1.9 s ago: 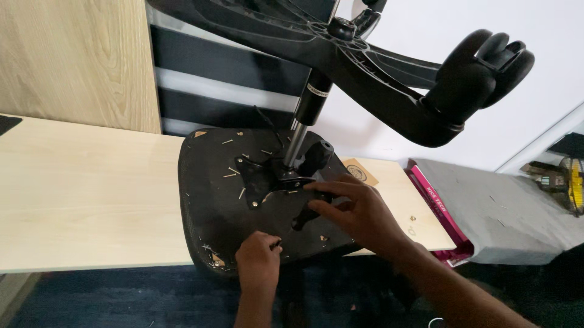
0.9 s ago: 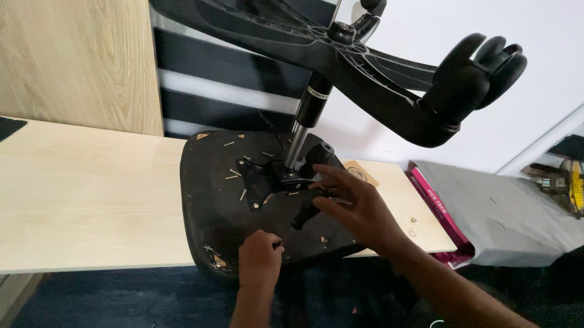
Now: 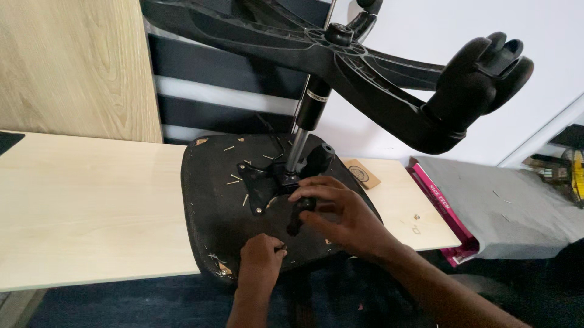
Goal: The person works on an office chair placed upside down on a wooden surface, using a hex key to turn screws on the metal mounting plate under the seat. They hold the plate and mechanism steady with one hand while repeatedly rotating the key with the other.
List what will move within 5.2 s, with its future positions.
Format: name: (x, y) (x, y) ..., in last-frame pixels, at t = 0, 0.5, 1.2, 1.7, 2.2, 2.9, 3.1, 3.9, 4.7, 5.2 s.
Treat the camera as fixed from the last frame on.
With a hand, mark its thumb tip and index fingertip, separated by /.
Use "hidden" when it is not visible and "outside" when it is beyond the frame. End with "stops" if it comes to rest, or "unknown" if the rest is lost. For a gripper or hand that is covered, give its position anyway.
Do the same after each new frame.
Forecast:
black-handled screwdriver: (296, 223) (298, 221) (299, 224) (300, 222) (298, 225) (304, 220) (301, 222) (303, 217) (305, 219) (310, 219)
left hand: (284, 255)/(281, 250) (292, 246)/(289, 250) (287, 251)/(283, 248) (287, 251)/(283, 247) (290, 251)/(283, 247) (293, 239)/(292, 242) (291, 244)/(291, 245) (294, 239)/(296, 235) (285, 251)/(289, 246) (285, 253)/(284, 245)
right hand: (306, 216)/(293, 199) (305, 208)/(293, 192) (305, 217)/(295, 193) (309, 212)/(300, 196) (308, 214)/(294, 196) (316, 209)/(304, 192) (310, 209)/(300, 194) (314, 200)/(301, 188) (318, 202)/(308, 181) (326, 208)/(314, 189)

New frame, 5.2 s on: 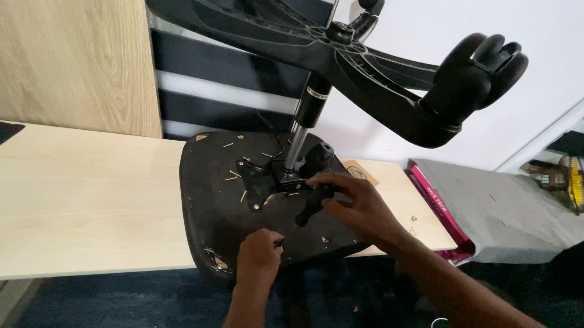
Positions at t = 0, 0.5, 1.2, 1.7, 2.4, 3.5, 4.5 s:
black-handled screwdriver: (306, 214) (303, 219) (302, 212) (298, 206) (303, 201) (306, 213) (310, 205)
left hand: (281, 248)/(280, 241) (283, 249)/(281, 239) (298, 231)/(299, 210) (309, 214)/(309, 200) (310, 220)/(297, 205) (306, 229)/(300, 197) (312, 217)/(305, 180)
right hand: (321, 203)/(310, 184) (317, 210)/(307, 187) (317, 203)/(306, 183) (315, 194)/(306, 177) (310, 187)/(306, 170) (320, 198)/(311, 185) (317, 212)/(316, 181)

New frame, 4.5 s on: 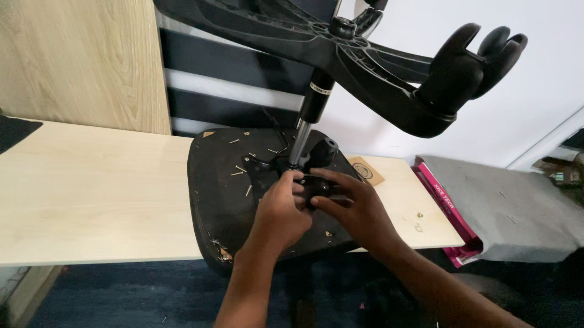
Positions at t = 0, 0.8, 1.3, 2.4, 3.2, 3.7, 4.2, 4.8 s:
black-handled screwdriver: (310, 197) (309, 185) (311, 183) (307, 193) (309, 203) stops
left hand: (312, 209)/(305, 173) (318, 186)/(320, 171) (321, 185)/(316, 167) (309, 206)/(307, 180) (306, 217)/(303, 201) (289, 241)/(288, 227) (286, 240)/(287, 234) (290, 233)/(288, 232)
right hand: (317, 203)/(316, 173) (309, 198)/(307, 178) (312, 200)/(316, 179) (313, 198)/(316, 177) (323, 185)/(321, 172) (325, 191)/(323, 177) (319, 189)/(322, 176) (318, 184)/(314, 162)

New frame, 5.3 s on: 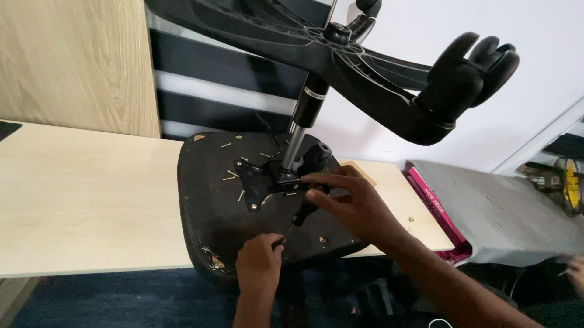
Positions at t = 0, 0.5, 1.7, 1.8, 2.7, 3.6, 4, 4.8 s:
black-handled screwdriver: (302, 214) (305, 212) (305, 211) (303, 207) (289, 215) (277, 211) (249, 224) (239, 232)
small metal screw: hidden hidden (274, 245) (271, 239) (255, 215) (255, 215) (255, 215) hidden
left hand: (280, 245)/(278, 238) (282, 242)/(282, 239) (280, 250)/(276, 242) (275, 245)/(271, 236) (243, 298)/(233, 225) (238, 276)/(227, 218) (213, 259)/(222, 246) (215, 263)/(221, 256)
right hand: (315, 197)/(307, 181) (320, 193)/(313, 172) (320, 200)/(313, 177) (323, 198)/(317, 175) (306, 204)/(301, 185) (292, 200)/(287, 181) (265, 213)/(260, 194) (255, 225)/(245, 208)

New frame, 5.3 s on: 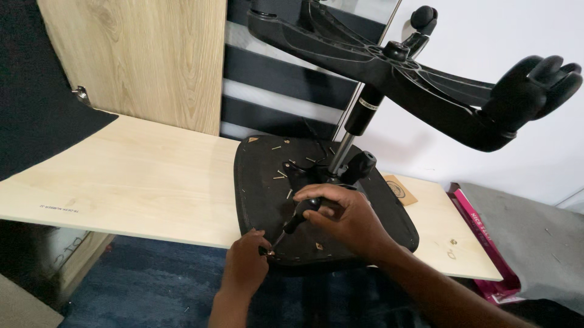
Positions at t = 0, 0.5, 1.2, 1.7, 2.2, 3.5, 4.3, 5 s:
black-handled screwdriver: (293, 223) (292, 224) (282, 219) (280, 215) (287, 220) stops
right hand: (309, 218)/(301, 203) (307, 223)/(297, 206) (285, 209)/(276, 189) (288, 201)/(275, 179) (291, 210)/(305, 202) (287, 210)/(286, 193) (287, 208)/(301, 198) (285, 210)/(297, 200)

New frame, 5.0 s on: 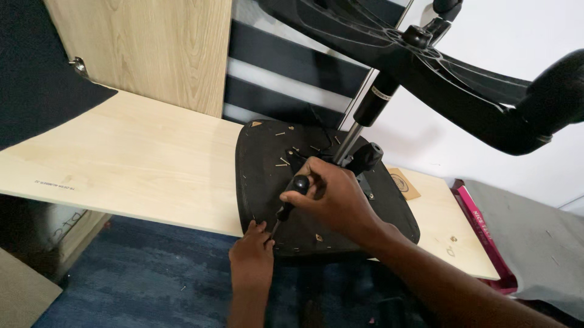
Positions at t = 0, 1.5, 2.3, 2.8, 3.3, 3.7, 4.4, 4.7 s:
black-handled screwdriver: (286, 210) (287, 215) (291, 222) (288, 217) (288, 218) (288, 219) (286, 215) (285, 212)
left hand: (270, 242)/(267, 234) (267, 242)/(267, 237) (264, 242)/(269, 240) (267, 243)/(266, 236) (265, 242)/(267, 238) (266, 244)/(266, 237) (264, 225)/(260, 208) (296, 181)/(294, 164)
right hand: (287, 202)/(300, 191) (302, 208)/(289, 184) (302, 214)/(300, 188) (296, 208)/(287, 187) (301, 205)/(293, 179) (304, 210)/(287, 190) (291, 204)/(284, 176) (294, 200)/(294, 156)

